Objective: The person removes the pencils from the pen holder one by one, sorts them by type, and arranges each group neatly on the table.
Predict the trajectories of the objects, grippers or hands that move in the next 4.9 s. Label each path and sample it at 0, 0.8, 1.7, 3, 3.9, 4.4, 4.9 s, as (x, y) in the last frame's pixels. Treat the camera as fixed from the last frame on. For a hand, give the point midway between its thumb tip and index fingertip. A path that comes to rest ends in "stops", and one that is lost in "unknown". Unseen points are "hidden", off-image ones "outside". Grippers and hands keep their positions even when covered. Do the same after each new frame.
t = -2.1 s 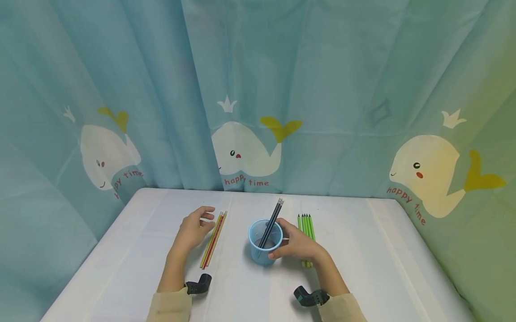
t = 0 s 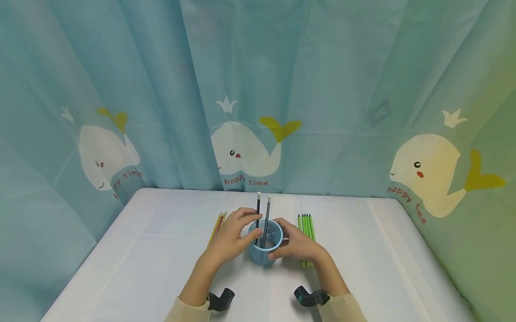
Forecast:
black pencil with eraser: (258, 219) (237, 207) (218, 205) (203, 213) (202, 233) (201, 239) (203, 242)
left hand: (262, 226) (238, 208) (215, 199) (203, 202) (205, 219) (204, 228) (208, 231)

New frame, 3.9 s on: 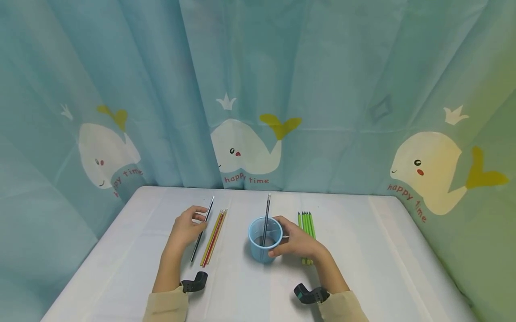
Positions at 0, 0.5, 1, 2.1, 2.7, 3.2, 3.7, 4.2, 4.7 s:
black pencil with eraser: (202, 231) (201, 237) (203, 240) (205, 246) stops
black pencil with eraser: (266, 220) (266, 220) (266, 220) (266, 220) (264, 220) (261, 218) (253, 211) (237, 204) (223, 210)
left hand: (205, 217) (205, 226) (208, 229) (268, 223) (270, 228) (267, 224) (257, 215) (237, 205) (225, 205)

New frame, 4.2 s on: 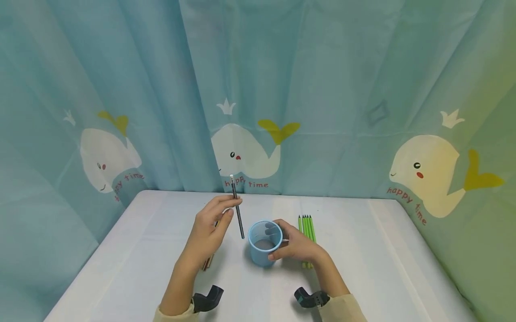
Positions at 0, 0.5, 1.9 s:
black pencil with eraser: (237, 207) (223, 213) (200, 235)
left hand: (236, 207) (225, 208) (206, 219)

